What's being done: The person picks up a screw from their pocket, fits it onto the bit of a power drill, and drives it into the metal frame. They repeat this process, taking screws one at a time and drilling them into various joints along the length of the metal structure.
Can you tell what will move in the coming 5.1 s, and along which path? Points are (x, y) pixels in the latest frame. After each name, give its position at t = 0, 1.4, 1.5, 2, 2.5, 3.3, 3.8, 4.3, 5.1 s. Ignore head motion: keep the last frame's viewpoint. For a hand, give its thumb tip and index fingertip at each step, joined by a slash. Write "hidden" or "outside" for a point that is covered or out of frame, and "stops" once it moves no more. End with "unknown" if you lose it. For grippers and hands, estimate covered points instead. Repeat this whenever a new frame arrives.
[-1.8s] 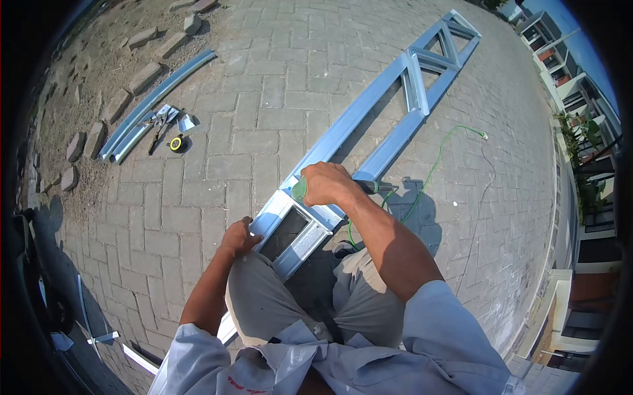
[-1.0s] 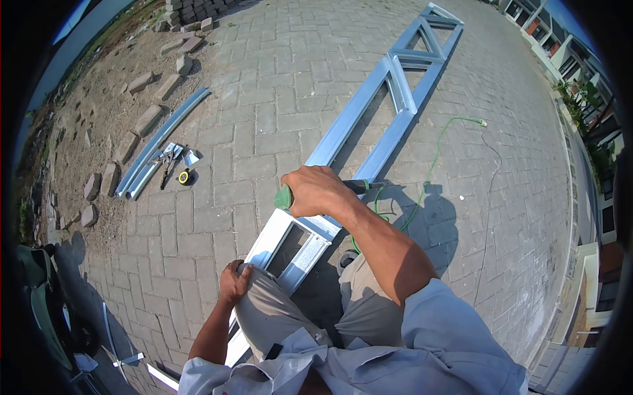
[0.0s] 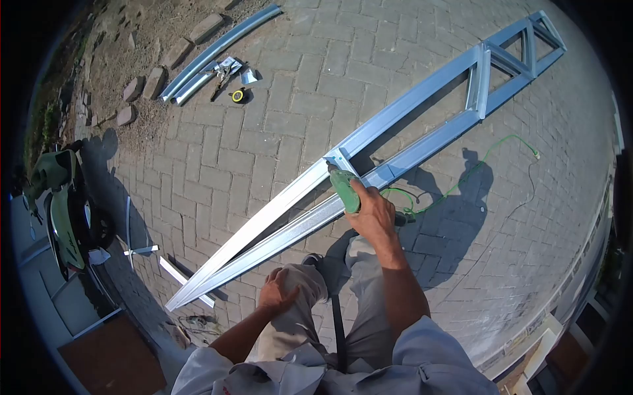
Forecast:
green corded power drill: (345, 190) outside outside outside outside outside outside outside (125, 371)
small screw: hidden hidden hidden hidden hidden hidden outside (142, 390) (127, 368)
right hand: (351, 210)/(354, 182) outside outside outside outside outside outside outside (127, 381)/(122, 367)

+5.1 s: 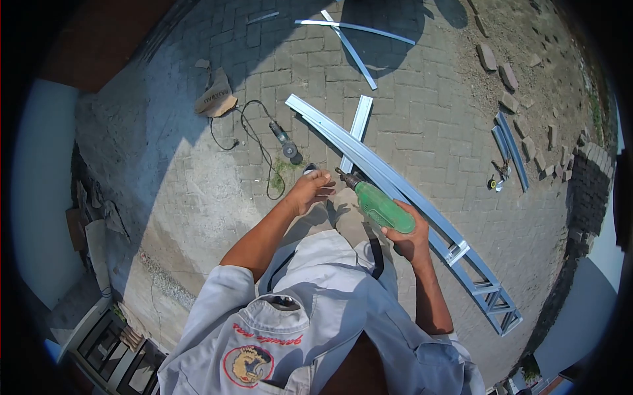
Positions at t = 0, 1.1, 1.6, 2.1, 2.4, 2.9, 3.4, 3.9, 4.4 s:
green corded power drill: (382, 206) (349, 147) (346, 143) (345, 144) (344, 142) (347, 148) (401, 249) (369, 329) (374, 369)
small screw: (336, 169) (341, 136) (338, 134) hidden hidden hidden hidden hidden hidden
left hand: (332, 179)/(332, 178) (302, 199)/(288, 180) (302, 191)/(288, 174) (301, 190)/(285, 175) (301, 186)/(285, 173) (306, 191)/(292, 175) (253, 201)/(263, 218) outside/(372, 390) outside
right hand: (385, 230)/(395, 204) (345, 154)/(355, 147) (344, 151)/(352, 141) (344, 153)/(351, 141) (344, 150)/(350, 139) (348, 159)/(353, 144) (389, 257)/(405, 254) (361, 330)/(368, 332) (371, 370)/(371, 371)

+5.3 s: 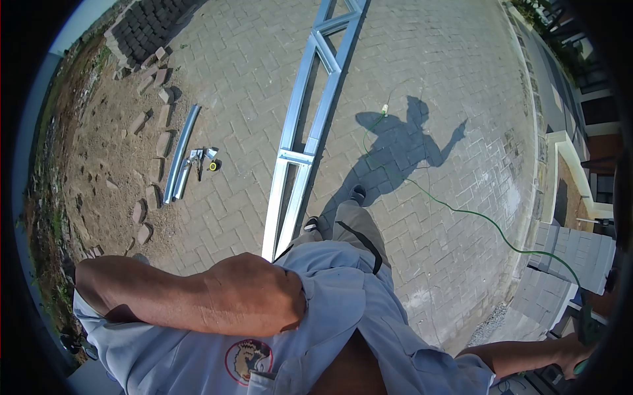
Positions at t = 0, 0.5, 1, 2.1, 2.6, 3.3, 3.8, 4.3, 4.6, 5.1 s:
green corded power drill: hidden (592, 157) (522, 34) outside outside outside outside outside outside outside
left hand: (268, 304)/(267, 299) (395, 132)/(395, 133) (392, 18)/(396, 25) outside outside outside outside outside outside outside

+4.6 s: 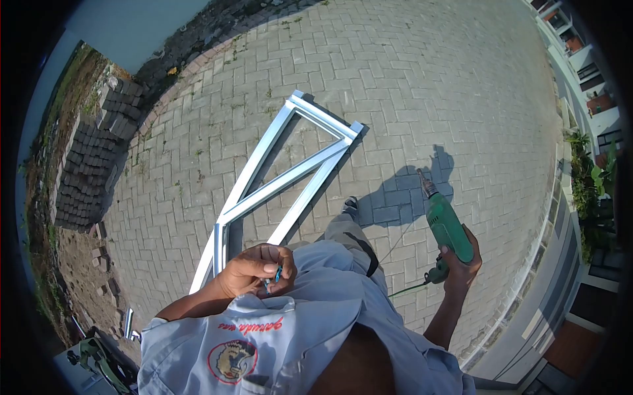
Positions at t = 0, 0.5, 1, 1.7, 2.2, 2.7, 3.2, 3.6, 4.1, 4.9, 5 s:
green corded power drill: (447, 225) (431, 134) (397, 109) (383, 119) (383, 123) (382, 128) (388, 142) (375, 158) (355, 162) (371, 178) (371, 177)
handful of blue screws: (273, 278) (300, 140) (290, 125) (293, 130) (304, 128) (309, 137) (314, 141) (306, 152) (286, 163) (269, 185) (268, 187)
small blue screw: hidden hidden hidden hidden (311, 116) (315, 124) (321, 133) (314, 141) (294, 152) (320, 142) (321, 140)
left hand: (272, 268)/(284, 274) (296, 124)/(305, 126) (287, 116)/(294, 114) (294, 120)/(299, 118) (304, 114)/(310, 117) (311, 120)/(312, 126) (319, 125)/(320, 133) (310, 138)/(313, 142) (288, 147)/(294, 151) (275, 168)/(281, 174) (272, 170)/(278, 177)
right hand: (444, 249)/(462, 227) (445, 158)/(449, 130) (418, 133)/(415, 95) (399, 143)/(399, 108) (398, 144)/(400, 113) (398, 150)/(395, 118) (405, 170)/(401, 135) (389, 185)/(391, 151) (372, 189)/(370, 150) (377, 206)/(386, 171) (377, 204)/(386, 171)

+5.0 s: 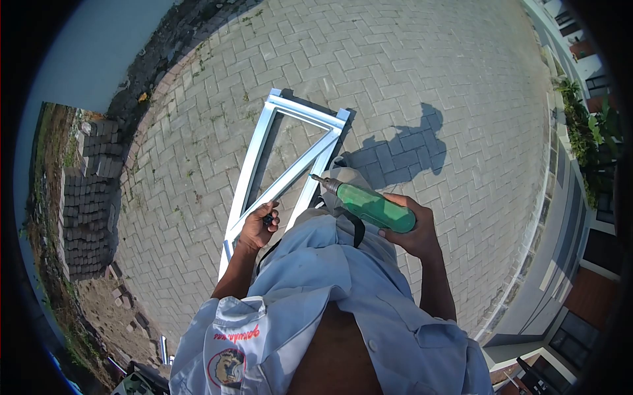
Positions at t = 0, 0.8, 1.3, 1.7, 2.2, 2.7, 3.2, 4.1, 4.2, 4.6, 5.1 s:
green corded power drill: (372, 206) (376, 179) (374, 119) (365, 108) (353, 113) (345, 116) (344, 114) (345, 115) (344, 115) (344, 117) (353, 105)
handful of blue screws: (268, 219) (264, 208) (273, 180) (286, 135) (304, 86) (299, 79) (295, 73) (295, 75) (296, 76) (298, 82) hidden
small blue screw: (313, 176) (317, 149) (349, 106) hidden hidden hidden hidden hidden hidden hidden hidden
left hand: (268, 202)/(275, 205) (264, 191)/(270, 195) (274, 172)/(275, 167) (286, 105)/(287, 105) (299, 81)/(306, 87) (291, 83)/(293, 87) (295, 72)/(298, 75) (302, 76)/(301, 78) (303, 75)/(303, 77) (306, 83)/(305, 85) (313, 91)/(315, 94)
right hand: (382, 234)/(387, 197) (385, 204)/(390, 169) (375, 130)/(383, 115) (364, 115)/(370, 107) (350, 118)/(359, 113) (341, 120)/(351, 116) (341, 118)/(349, 114) (344, 121)/(349, 114) (343, 121)/(349, 114) (344, 123)/(349, 115) (354, 111)/(359, 103)

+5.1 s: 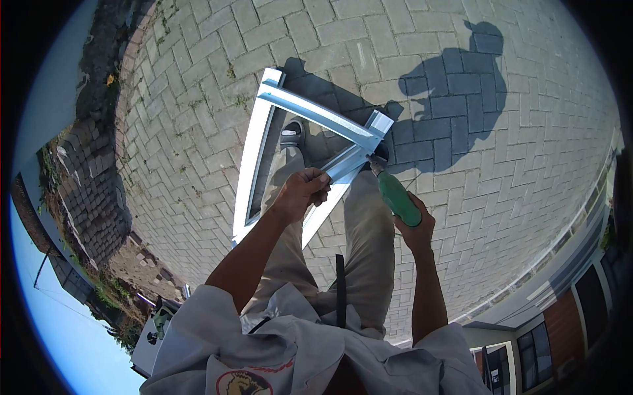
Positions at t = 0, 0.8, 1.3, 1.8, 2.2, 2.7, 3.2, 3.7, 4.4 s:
green corded power drill: (397, 197) (394, 234) (397, 235) (404, 229) (392, 175) (385, 165) stops
small blue screw: hidden (336, 178) (339, 179) (350, 168) (379, 150) hidden hidden hidden hidden
left hand: (325, 175)/(328, 181) (332, 169)/(331, 178) (337, 171)/(335, 181) (342, 162)/(341, 179) (302, 205)/(292, 216) (285, 219)/(275, 227) (279, 213)/(272, 221) stops
right hand: (394, 218)/(409, 193) (398, 263)/(412, 226) (401, 263)/(414, 228) (405, 256)/(420, 223) (388, 189)/(402, 173) (381, 178)/(394, 163) (379, 178)/(389, 163) (379, 177)/(391, 159) (383, 175)/(393, 157)

